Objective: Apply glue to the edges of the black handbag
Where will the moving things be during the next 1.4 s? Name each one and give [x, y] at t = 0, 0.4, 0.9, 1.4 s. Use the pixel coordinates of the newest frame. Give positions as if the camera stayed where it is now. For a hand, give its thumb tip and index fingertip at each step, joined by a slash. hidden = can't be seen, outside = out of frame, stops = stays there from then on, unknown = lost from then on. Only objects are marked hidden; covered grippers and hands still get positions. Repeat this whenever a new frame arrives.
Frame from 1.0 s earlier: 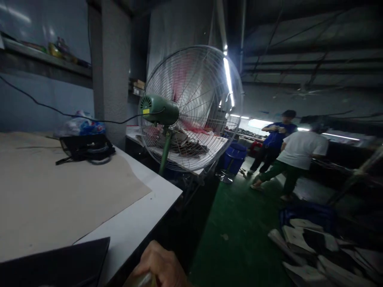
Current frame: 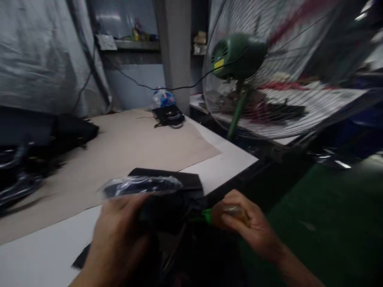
glue bottle with green nozzle: [226, 214] [223, 215] [230, 239] [226, 228]
right hand: [223, 213]/[222, 209] [220, 214]/[218, 208] [228, 235]/[221, 222] [231, 240]/[223, 226]

